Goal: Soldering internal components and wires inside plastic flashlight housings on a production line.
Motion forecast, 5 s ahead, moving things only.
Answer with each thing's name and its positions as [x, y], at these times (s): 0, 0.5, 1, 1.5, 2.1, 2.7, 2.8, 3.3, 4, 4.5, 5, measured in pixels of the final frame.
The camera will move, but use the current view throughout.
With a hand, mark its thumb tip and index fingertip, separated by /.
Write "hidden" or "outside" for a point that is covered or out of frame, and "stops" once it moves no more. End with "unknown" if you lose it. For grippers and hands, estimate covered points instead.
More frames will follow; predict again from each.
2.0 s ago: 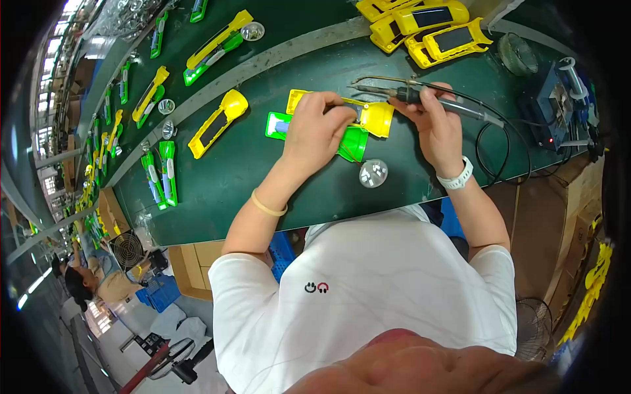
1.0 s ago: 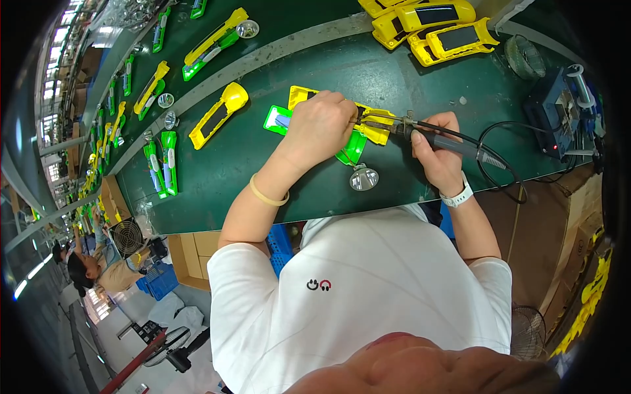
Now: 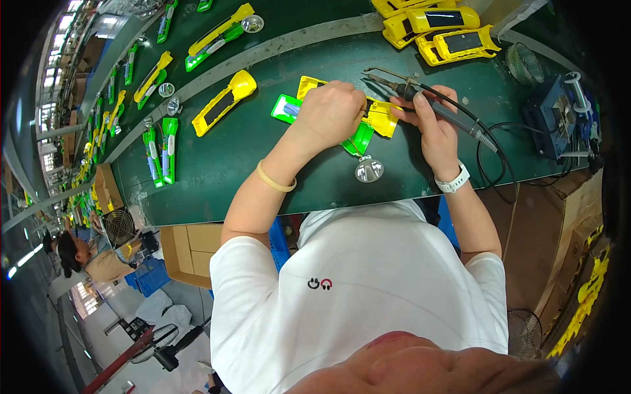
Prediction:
soldering iron with solder feeder: [434, 106] [433, 104] [439, 106] [393, 116] [397, 117] [484, 70] [491, 69] [504, 108] [412, 114] [388, 116] [396, 117]
yellow flashlight housing half: [465, 42] [465, 42] [465, 42] [465, 42] [465, 42] [465, 42] [466, 44] [453, 63] stops
left hand: [357, 111]/[354, 109] [358, 116]/[353, 107] [324, 120]/[322, 108] [312, 101]/[311, 98] [310, 100]/[310, 97] [309, 103]/[308, 96] [309, 102]/[308, 96] [320, 80]/[325, 69] [309, 97]/[307, 92] stops
right hand: [422, 98]/[427, 91] [420, 96]/[426, 90] [435, 99]/[441, 97] [372, 114]/[387, 107] [376, 114]/[388, 106] [489, 74]/[485, 57] [493, 67]/[490, 49] [513, 130]/[501, 93] [379, 108]/[393, 98] [358, 112]/[372, 105] [366, 113]/[380, 106]

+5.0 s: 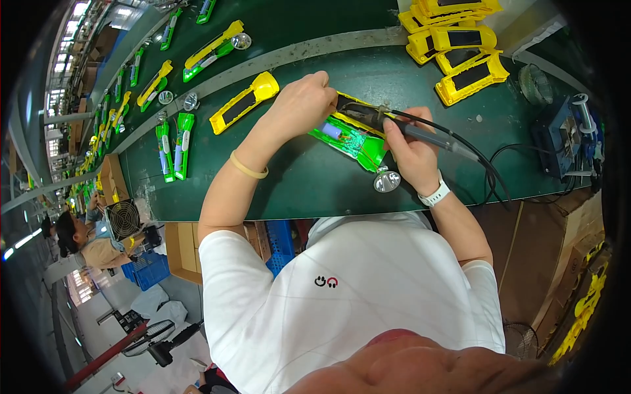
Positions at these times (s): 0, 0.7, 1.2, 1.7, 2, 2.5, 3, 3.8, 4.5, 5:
soldering iron with solder feeder: [414, 131] [520, 98] [496, 143] [475, 180] [464, 168] [460, 156] [454, 123] [490, 145] [463, 151] [461, 151]
yellow flashlight housing half: [355, 112] [355, 112] [365, 119] [331, 45] outside [290, 2] stops
green flashlight body with wired reflector: [346, 139] [346, 139] [346, 139] [325, 68] [299, 2] [276, 14] stops
yellow flashlight housing half: hidden hidden [437, 148] [426, 131] [415, 115] [405, 110] [392, 113] [377, 92] stops
green flashlight body with wired reflector: hidden hidden hidden hidden outside outside [380, 145] [378, 122] stops
left hand: [330, 107]/[326, 104] [329, 108]/[326, 104] [336, 97]/[340, 88] [306, 82]/[294, 52] [292, 22]/[274, 11] outside [352, 148]/[367, 122] [343, 146]/[343, 100] [378, 133]/[379, 125] [382, 131]/[380, 126]
right hand: [385, 126]/[399, 119] [506, 88]/[513, 71] [500, 150]/[503, 126] [475, 188]/[474, 165] [464, 186]/[469, 164] [465, 173]/[469, 154] [452, 121]/[446, 110] [493, 143]/[490, 131] [447, 146]/[460, 141] [444, 146]/[456, 142]

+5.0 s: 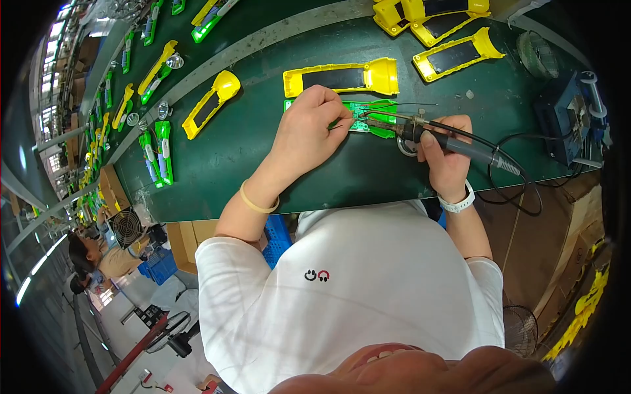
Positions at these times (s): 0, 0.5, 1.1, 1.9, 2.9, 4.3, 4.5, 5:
soldering iron with solder feeder: [444, 141] [451, 140] [456, 144] [456, 141] [449, 68] [442, 92] [450, 97] [460, 104]
yellow flashlight housing half: [340, 79] [340, 79] [340, 79] [340, 79] [347, 80] [353, 85] [360, 90] [361, 90]
green flashlight body with wired reflector: [341, 115] [341, 115] [341, 115] [341, 115] [341, 115] [326, 114] [331, 118] [333, 125]
left hand: [346, 124]/[343, 120] [350, 122]/[345, 115] [341, 131]/[347, 122] [344, 128]/[359, 122] [360, 96]/[356, 90] [356, 97]/[356, 95] [364, 106]/[365, 101] [327, 107]/[327, 99]
right hand: [422, 136]/[437, 129] [439, 135]/[450, 128] [444, 138]/[456, 132] [440, 133]/[452, 128] [440, 57]/[431, 48] [421, 86]/[430, 75] [430, 90]/[439, 79] [435, 99]/[451, 87]

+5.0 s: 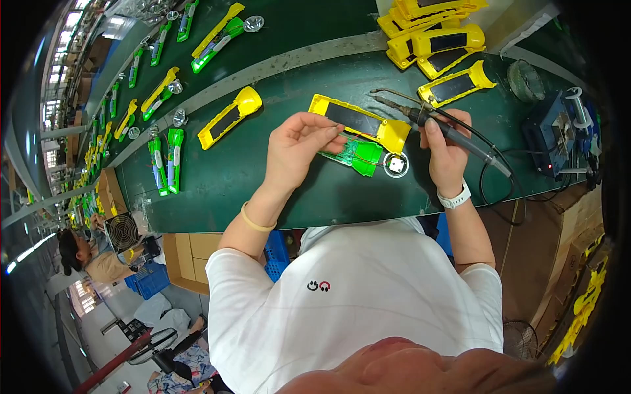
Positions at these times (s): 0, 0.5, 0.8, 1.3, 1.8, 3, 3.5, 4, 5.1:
soldering iron with solder feeder: [446, 130] [403, 131] [401, 126] [452, 113] [487, 136] [477, 152] [473, 143] [496, 155] [448, 153]
yellow flashlight housing half: [359, 121] [359, 121] [359, 121] [359, 121] [359, 119] [287, 6] stops
yellow flashlight housing half: [456, 87] [456, 87] [456, 87] [417, 105] [409, 104] [408, 113] [400, 114] [379, 118] [373, 103]
green flashlight body with wired reflector: hidden hidden hidden hidden hidden outside [377, 150] [363, 130] [363, 130]
left hand: [331, 131]/[332, 124] [320, 117]/[321, 115] [322, 116]/[321, 112] [322, 114]/[320, 112] [326, 101]/[331, 90] outside [341, 147]/[355, 116] [342, 161]/[343, 116] [363, 137]/[360, 132]
right hand: [424, 126]/[438, 115] [380, 128]/[393, 121] [377, 127]/[389, 118] [447, 109]/[453, 97] [485, 133]/[484, 118] [477, 154]/[472, 140] [472, 140]/[463, 128] [506, 151]/[499, 139] [429, 148]/[439, 141]

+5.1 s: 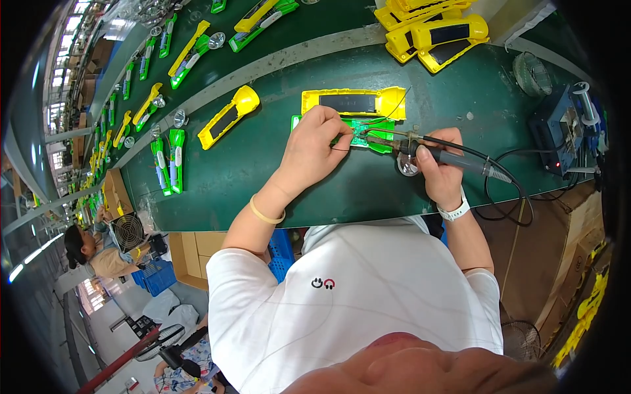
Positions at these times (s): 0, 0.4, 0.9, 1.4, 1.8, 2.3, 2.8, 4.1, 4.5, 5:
soldering iron with solder feeder: [439, 156] [436, 150] [449, 150] [451, 152] [445, 156] [456, 154] [450, 152] [469, 128] [462, 132] [475, 136]
yellow flashlight housing half: [353, 103] [353, 103] [353, 103] [353, 103] [353, 103] [353, 103] [353, 103] [368, 109] stops
left hand: [347, 139]/[343, 135] [348, 139]/[344, 134] [352, 143]/[344, 132] [345, 144]/[352, 137] [344, 149]/[357, 142] [346, 146]/[359, 139] [347, 144]/[360, 138] [374, 119]/[375, 113] stops
right hand: [417, 150]/[429, 142] [418, 148]/[428, 140] [441, 146]/[446, 139] [440, 149]/[446, 142] [428, 153]/[438, 145] [438, 149]/[447, 142] [433, 151]/[441, 142] [454, 124]/[462, 116] [443, 130]/[453, 123] [458, 128]/[467, 123]

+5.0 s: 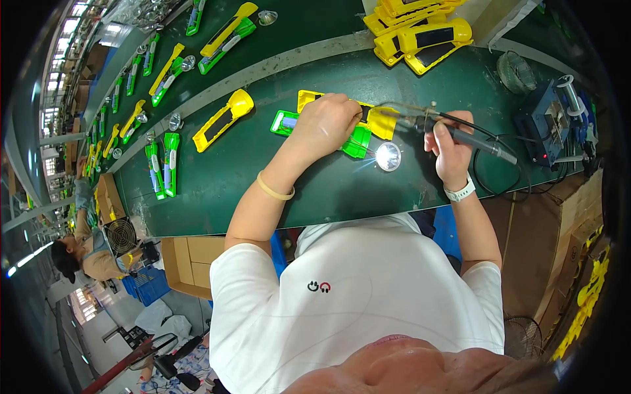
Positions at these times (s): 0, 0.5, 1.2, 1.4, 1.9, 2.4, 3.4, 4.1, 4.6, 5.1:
soldering iron with solder feeder: [451, 132] [444, 120] [408, 127] [403, 132] [435, 129] [502, 14] [534, 163] [524, 167] [502, 177] [458, 158]
yellow flashlight housing half: [347, 112] [358, 122] [359, 125] [359, 125] [359, 125] [359, 125] [359, 125] [359, 125] [359, 163] [286, 15]
green flashlight body with wired reflector: [320, 132] [328, 143] [341, 148] [341, 148] [341, 148] [341, 148] [341, 148] [341, 148] [341, 174] [283, 26]
yellow flashlight housing half: hidden hidden hidden hidden hidden outside [504, 124] [459, 139] [444, 133] [383, 118]
yellow flashlight housing half: hidden hidden hidden hidden hidden hidden [424, 58] [440, 96] [434, 94] [434, 94]
yellow flashlight housing half: [435, 55] [435, 55] [435, 55] [435, 55] [435, 55] [435, 55] [465, 83] [454, 71] stops
left hand: [353, 119]/[354, 115] [366, 133]/[365, 128] [321, 120]/[323, 116] [323, 122]/[326, 119] [325, 119]/[327, 118] [323, 121]/[323, 118] [437, 95]/[450, 89] [403, 122]/[406, 113] [323, 174]/[330, 153] [275, 38]/[264, 19]
right hand: [434, 125]/[442, 120] [427, 113]/[433, 105] [385, 126]/[398, 118] [382, 129]/[393, 123] [427, 122]/[434, 115] outside [537, 177]/[541, 151] [527, 184]/[529, 157] [501, 174]/[504, 152] [465, 167]/[461, 139]

